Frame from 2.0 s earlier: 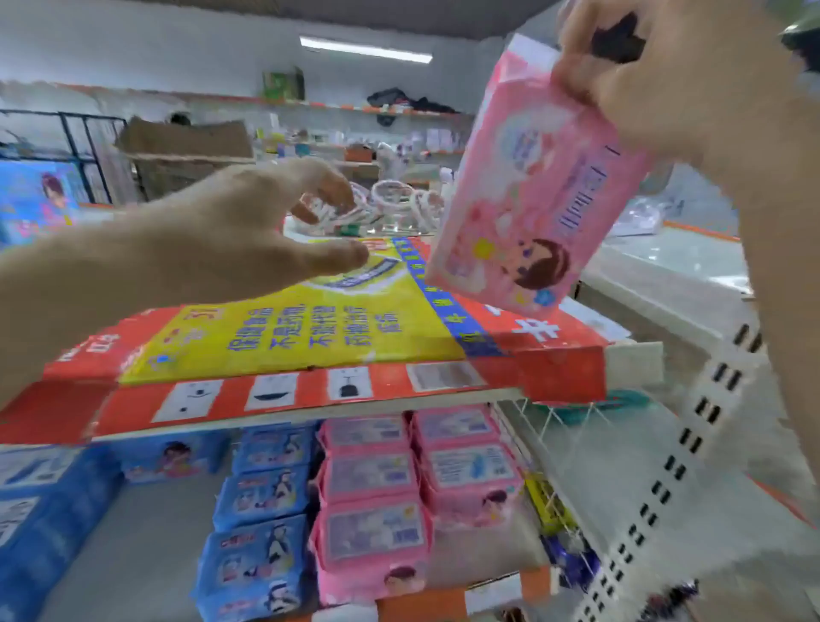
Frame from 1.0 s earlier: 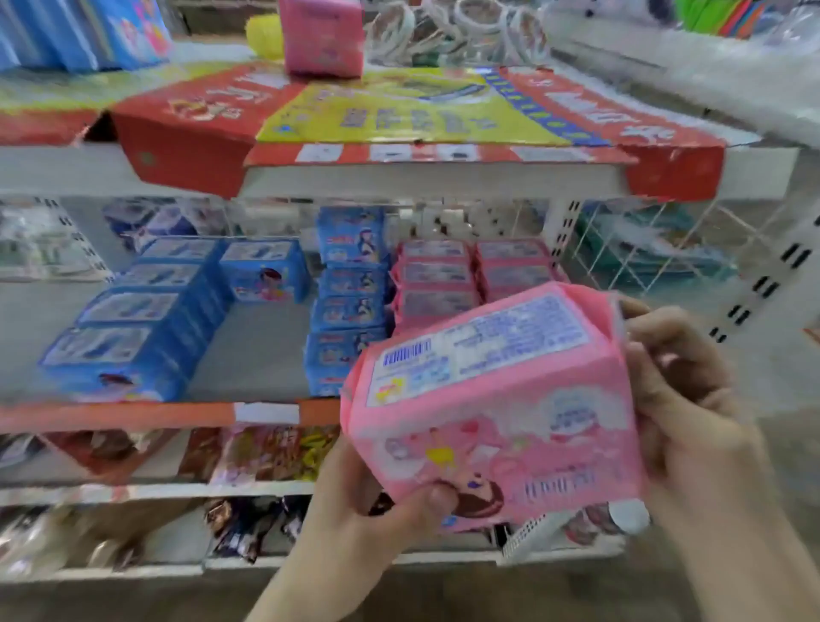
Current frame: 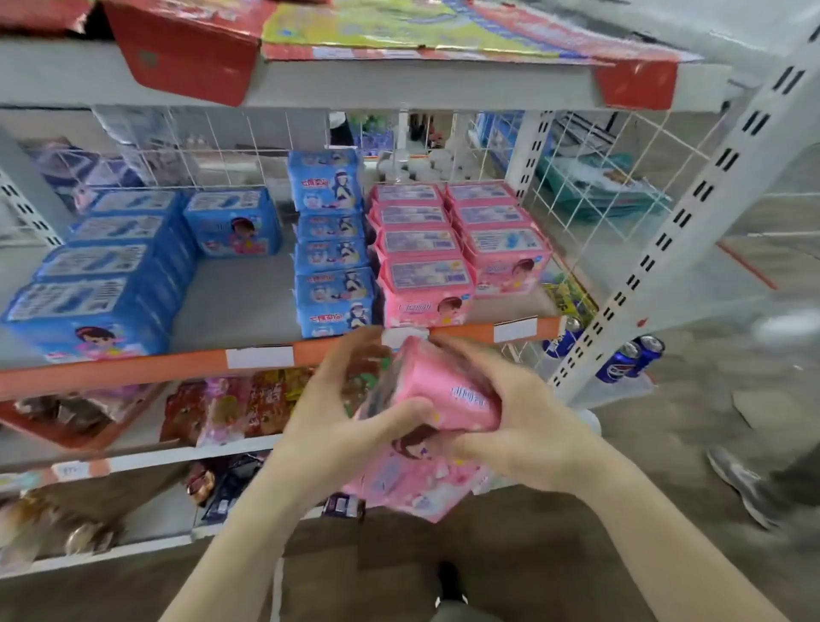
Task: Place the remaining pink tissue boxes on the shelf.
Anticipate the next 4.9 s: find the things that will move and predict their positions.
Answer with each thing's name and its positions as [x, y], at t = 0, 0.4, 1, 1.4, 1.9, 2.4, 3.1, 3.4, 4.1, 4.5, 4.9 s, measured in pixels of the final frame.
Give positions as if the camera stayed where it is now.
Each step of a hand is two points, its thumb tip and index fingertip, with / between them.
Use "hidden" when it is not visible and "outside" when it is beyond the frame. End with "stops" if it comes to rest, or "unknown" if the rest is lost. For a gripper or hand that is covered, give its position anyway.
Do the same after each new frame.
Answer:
pink tissue pack with cartoon girl: [423, 430] [476, 362] [557, 363] [553, 363] [552, 365] [543, 323] [533, 290] [530, 290] [534, 290] [543, 285] [534, 275]
left hand: [428, 414]/[391, 331] [457, 394]/[421, 342] [569, 329]/[535, 308] [559, 339]/[529, 311] [539, 350]/[529, 348] [528, 320]/[497, 325] [528, 307]/[498, 278] [529, 306]/[502, 285] [530, 305]/[505, 287] [533, 302]/[499, 269] [520, 304]/[483, 278]
right hand: [421, 448]/[428, 328] [504, 355]/[528, 289] [596, 351]/[607, 317] [599, 353]/[598, 317] [596, 350]/[604, 313] [573, 326]/[591, 282] [555, 308]/[569, 264] [552, 306]/[564, 263] [554, 307]/[567, 265] [551, 299]/[581, 261] [538, 294]/[568, 255]

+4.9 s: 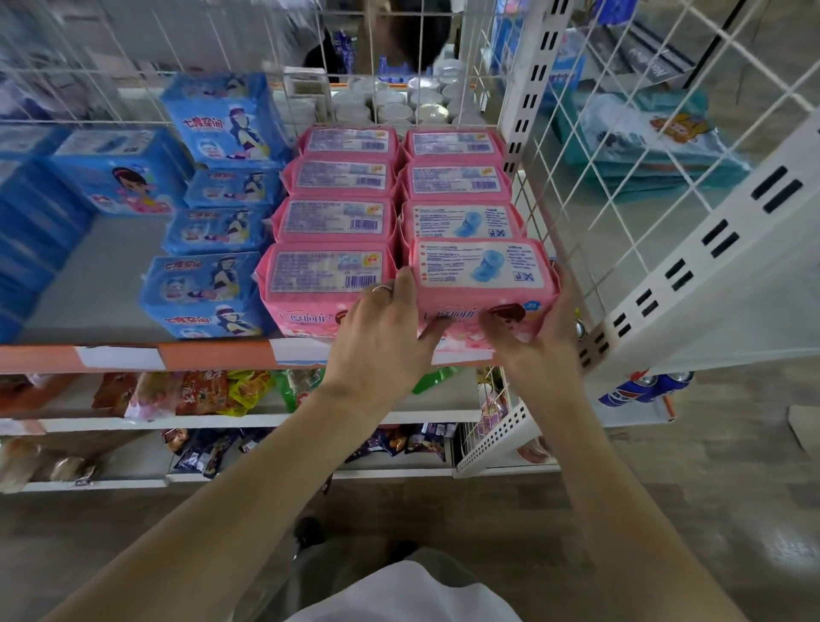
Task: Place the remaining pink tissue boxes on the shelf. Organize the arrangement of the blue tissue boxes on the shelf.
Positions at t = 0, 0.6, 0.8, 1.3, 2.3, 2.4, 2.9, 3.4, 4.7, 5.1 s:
pink tissue pack with cartoon girl: [483, 285] [463, 281] [466, 280] [467, 284] [452, 292] stops
left hand: [450, 328]/[404, 284] [432, 317]/[404, 245] [431, 316]/[426, 232] [430, 321]/[442, 241] [314, 328]/[327, 271] [312, 331]/[329, 274] [310, 332]/[324, 268] [326, 307]/[297, 228] unknown
right hand: [479, 315]/[536, 261] [468, 304]/[513, 256] [472, 304]/[516, 255] [482, 290]/[533, 247] [440, 265]/[450, 237] [446, 258]/[453, 237] [447, 257]/[449, 232] [395, 270]/[424, 197] unknown

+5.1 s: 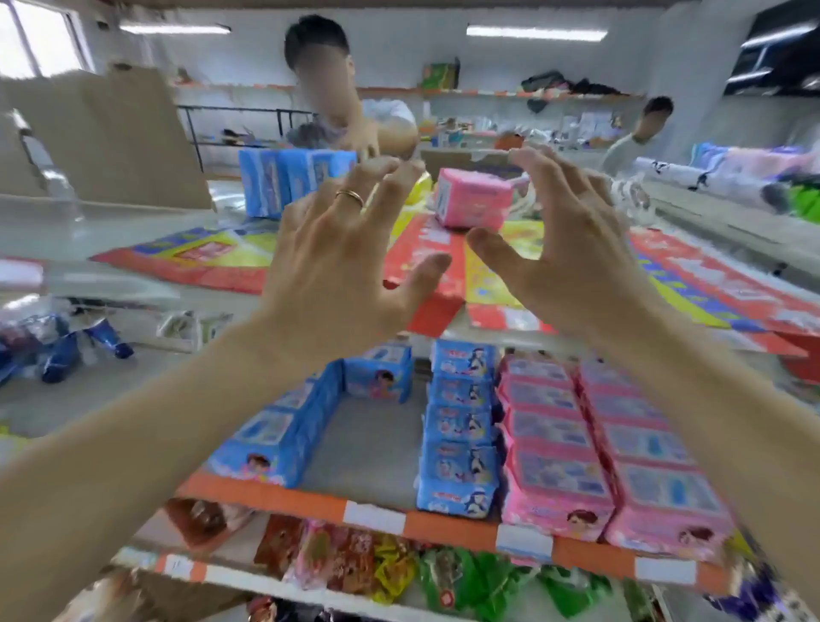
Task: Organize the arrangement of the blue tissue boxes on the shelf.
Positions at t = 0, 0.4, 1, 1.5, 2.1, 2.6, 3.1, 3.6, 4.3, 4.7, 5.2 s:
pink tissue pack with cartoon girl: [473, 200] [473, 200] [455, 196] [468, 191] [683, 315] [544, 603] outside outside outside [593, 555] [558, 458]
left hand: [445, 253]/[413, 168] [471, 177]/[446, 131] [421, 180]/[407, 158] [410, 173]/[398, 146] [637, 276]/[590, 265] [481, 618]/[437, 488] outside/[363, 618] outside outside/[570, 607] [543, 543]/[552, 524] [517, 448]/[520, 435]
right hand: [476, 226]/[514, 148] [490, 181]/[514, 133] [447, 198]/[476, 181] [477, 198]/[503, 112] [812, 454]/outside outside/[699, 476] outside/[467, 584] outside outside/[663, 575] [639, 564]/[629, 537] [595, 471]/[594, 468]

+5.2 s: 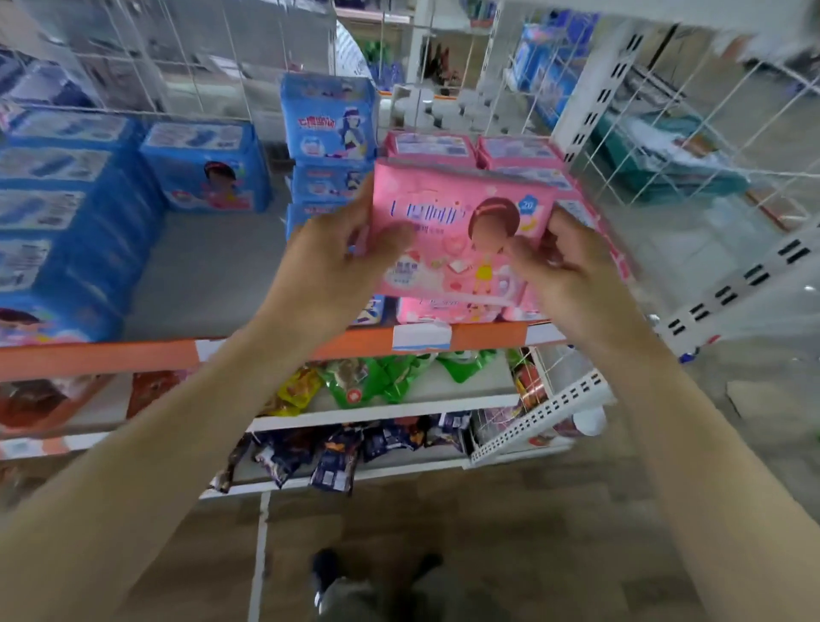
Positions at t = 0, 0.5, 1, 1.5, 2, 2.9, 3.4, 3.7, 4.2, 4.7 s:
pink tissue pack with cartoon girl: [461, 233] [454, 140] [450, 113] [446, 106] [434, 122] stops
left hand: [406, 229]/[410, 213] [427, 160]/[408, 142] [404, 123]/[403, 117] [401, 107]/[391, 94] [450, 170]/[441, 111] [441, 253]/[402, 151] [455, 390]/[360, 204] unknown
right hand: [506, 246]/[508, 239] [473, 146]/[488, 107] [467, 126]/[480, 121] [458, 122]/[466, 118] [477, 142]/[510, 95] [456, 266]/[495, 146] [569, 407]/[585, 172] unknown

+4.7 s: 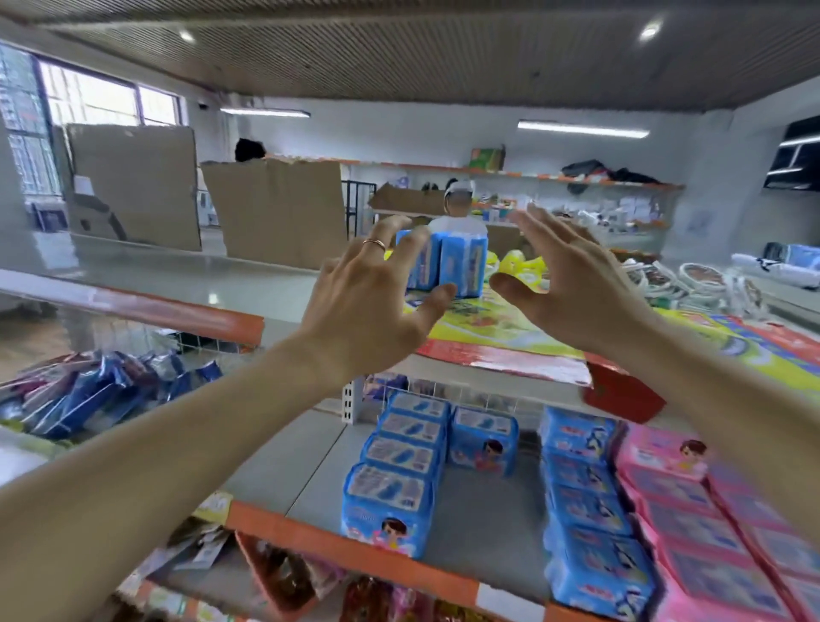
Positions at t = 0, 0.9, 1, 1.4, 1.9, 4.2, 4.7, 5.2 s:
blue tissue pack with cartoon girl: [463, 263] [466, 273] [467, 273] [477, 278] [482, 269] [482, 582] outside outside
left hand: [449, 286]/[426, 228] [344, 200]/[363, 176] [332, 193]/[350, 170] [325, 200]/[333, 179] [351, 219]/[368, 197] [452, 578]/[435, 489] outside/[481, 561] outside/[478, 574]
right hand: [492, 273]/[513, 204] [428, 240]/[433, 228] [421, 247]/[435, 259] [429, 247]/[442, 235] [456, 246]/[446, 224] outside/[553, 462] outside/[521, 520] outside/[691, 569]

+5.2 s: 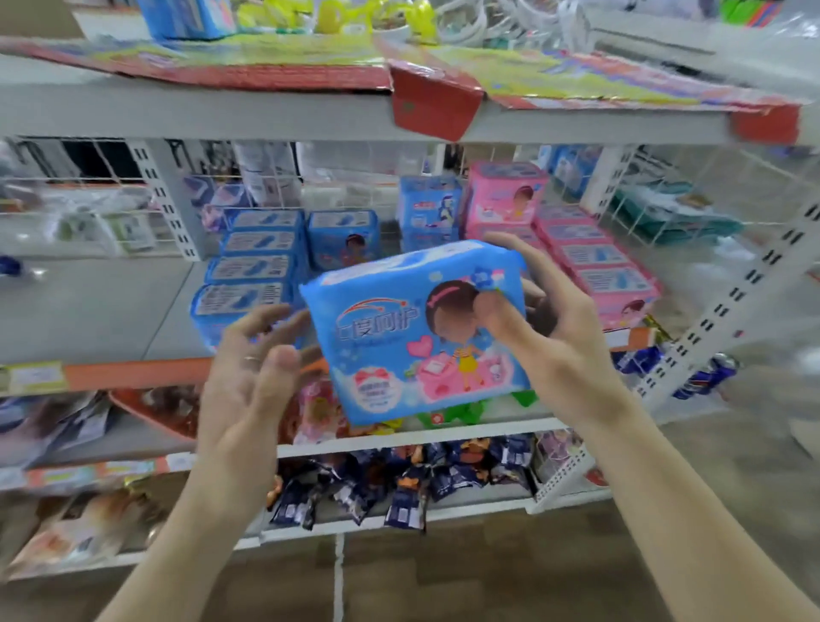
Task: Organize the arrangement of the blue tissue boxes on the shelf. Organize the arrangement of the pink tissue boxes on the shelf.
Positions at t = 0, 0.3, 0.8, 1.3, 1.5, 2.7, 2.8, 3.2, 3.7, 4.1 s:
blue tissue pack with cartoon girl: [423, 333] [440, 342] [444, 340] [330, 328] [292, 322] [355, 246] [355, 243] [353, 251] [346, 255] [347, 254]
left hand: [295, 341]/[296, 309] [399, 345]/[365, 300] [401, 346]/[396, 318] [284, 332]/[294, 312] [253, 323]/[265, 306] [352, 263]/[317, 243] [348, 262]/[320, 239] [347, 257]/[316, 238] [333, 272]/[317, 231] [333, 269]/[324, 232]
right hand: [479, 291]/[483, 240] [494, 311]/[492, 274] [490, 318]/[463, 309] [371, 303]/[358, 307] [329, 297]/[325, 310] [365, 267]/[375, 237] [367, 261]/[377, 236] [360, 261]/[374, 253] [355, 268]/[372, 245] [356, 269]/[374, 244]

